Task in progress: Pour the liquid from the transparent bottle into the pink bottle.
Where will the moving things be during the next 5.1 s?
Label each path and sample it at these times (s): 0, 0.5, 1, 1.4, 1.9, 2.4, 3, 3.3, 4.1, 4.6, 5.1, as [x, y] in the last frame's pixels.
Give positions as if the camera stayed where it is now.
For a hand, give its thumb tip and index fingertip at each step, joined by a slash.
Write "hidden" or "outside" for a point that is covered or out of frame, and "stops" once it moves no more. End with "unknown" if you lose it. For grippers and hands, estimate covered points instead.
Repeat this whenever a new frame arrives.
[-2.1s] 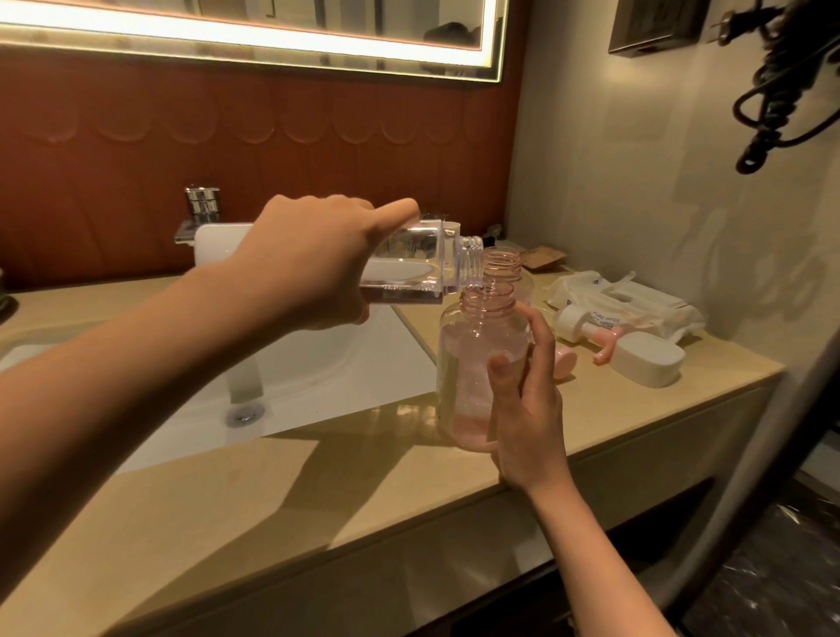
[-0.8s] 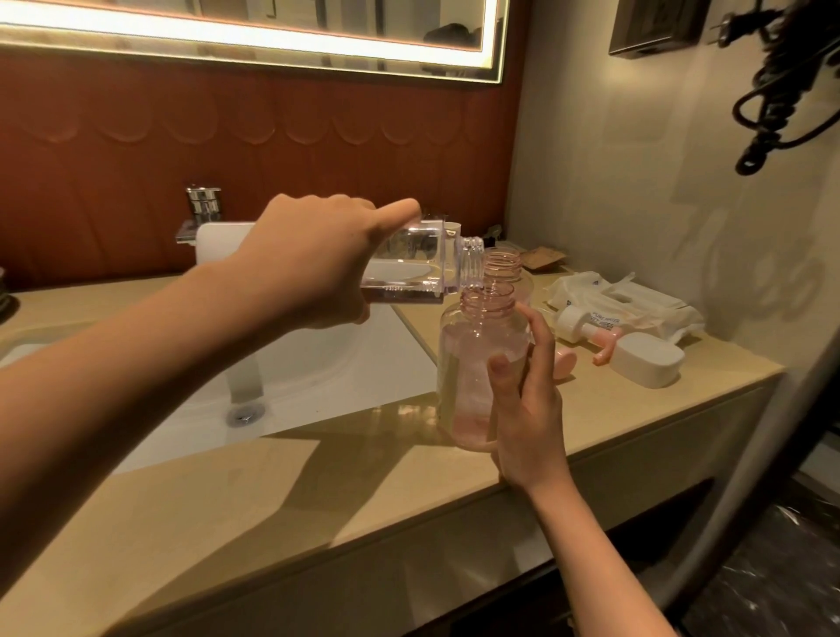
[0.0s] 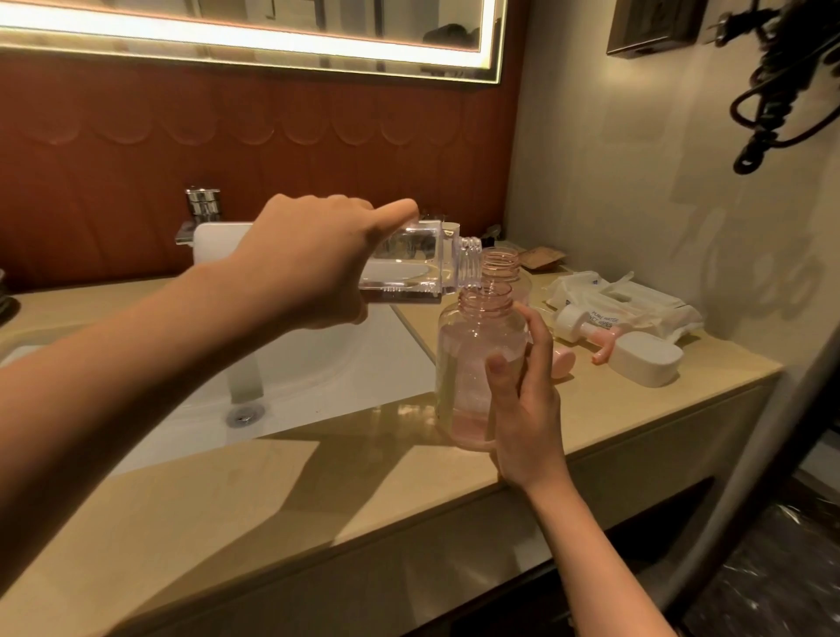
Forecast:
clear plastic bottle: [340, 260] [340, 260] [340, 260] [340, 259] [340, 259] [340, 262] [339, 259] [340, 259] [340, 258] [340, 277] [343, 322]
left hand: [377, 281]/[421, 181] [375, 279]/[419, 182] [377, 277]/[425, 178] [379, 275]/[425, 179] [377, 276]/[422, 179] [375, 283]/[419, 186] [378, 276]/[422, 181] [380, 274]/[426, 174] [376, 274]/[424, 179] [374, 303]/[409, 205] [384, 356]/[376, 247]
right hand: [493, 348]/[507, 294] [514, 347]/[510, 297] [519, 344]/[510, 297] stops

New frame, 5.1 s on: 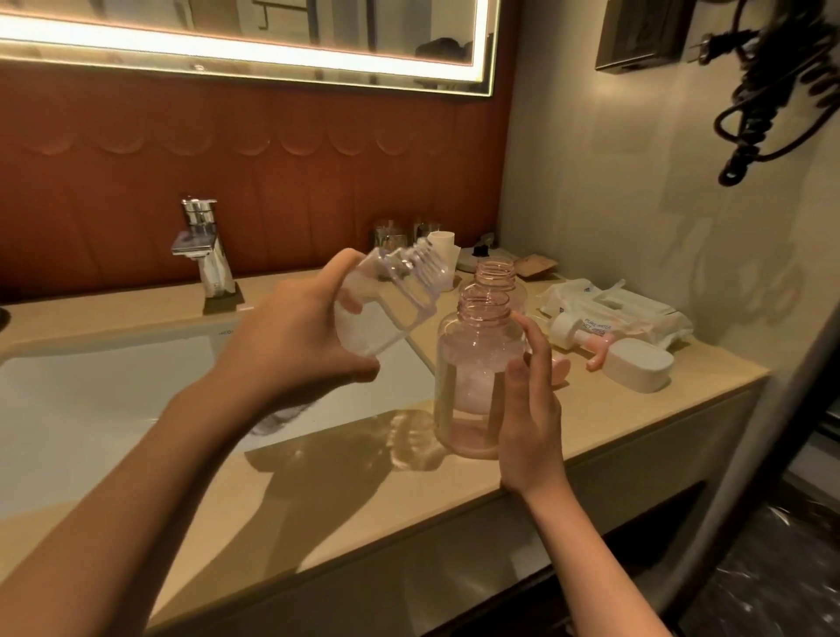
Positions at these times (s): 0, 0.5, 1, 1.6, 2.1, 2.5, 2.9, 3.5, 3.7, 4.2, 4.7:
clear plastic bottle: [344, 332] [296, 364] [267, 367] [245, 378] [241, 375] [267, 366] [311, 339] [331, 324] [326, 312] [322, 293] [320, 284]
pink translucent bottle: [497, 286] [497, 286] [532, 316] [556, 479] [451, 441] [472, 380] [470, 376] [470, 383] stops
left hand: [385, 366]/[376, 259] [354, 377]/[313, 281] [323, 375]/[276, 276] [310, 382]/[258, 276] [306, 383]/[255, 274] [325, 379]/[280, 272] [365, 363]/[326, 261] [363, 354]/[377, 261] [354, 351]/[377, 253] [333, 339]/[370, 243] [334, 330]/[377, 235]
right hand: [522, 358]/[508, 311] [519, 307]/[544, 276] [496, 314]/[532, 256] [544, 546]/[538, 382] [432, 487]/[454, 353] [448, 413]/[467, 317] [437, 423]/[482, 313] [438, 428]/[468, 335] stops

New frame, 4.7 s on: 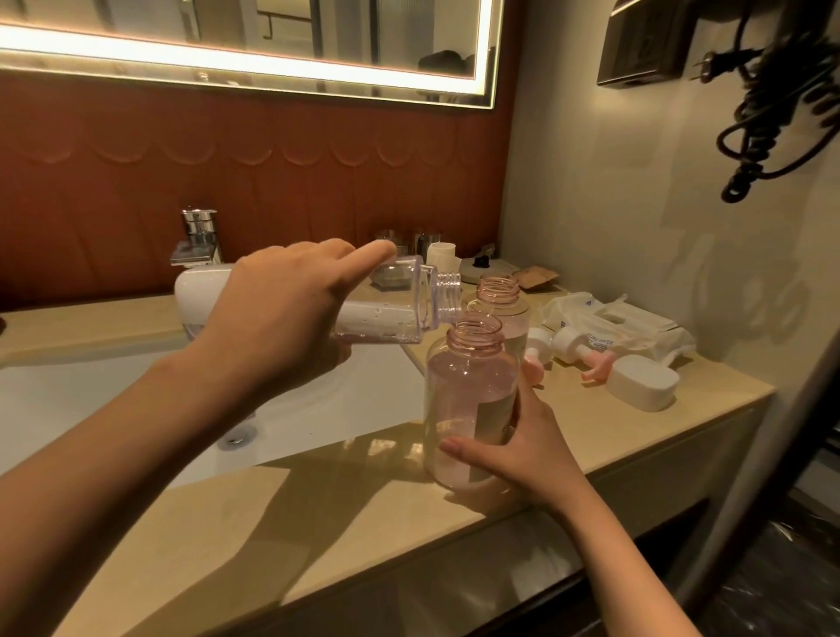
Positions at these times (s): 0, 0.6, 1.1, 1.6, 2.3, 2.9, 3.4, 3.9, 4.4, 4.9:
clear plastic bottle: [319, 299] [320, 290] [319, 288] stops
left hand: [333, 346]/[378, 251] [336, 325]/[390, 239] [340, 321]/[393, 235] [339, 319]/[394, 236] [335, 315]/[395, 235] stops

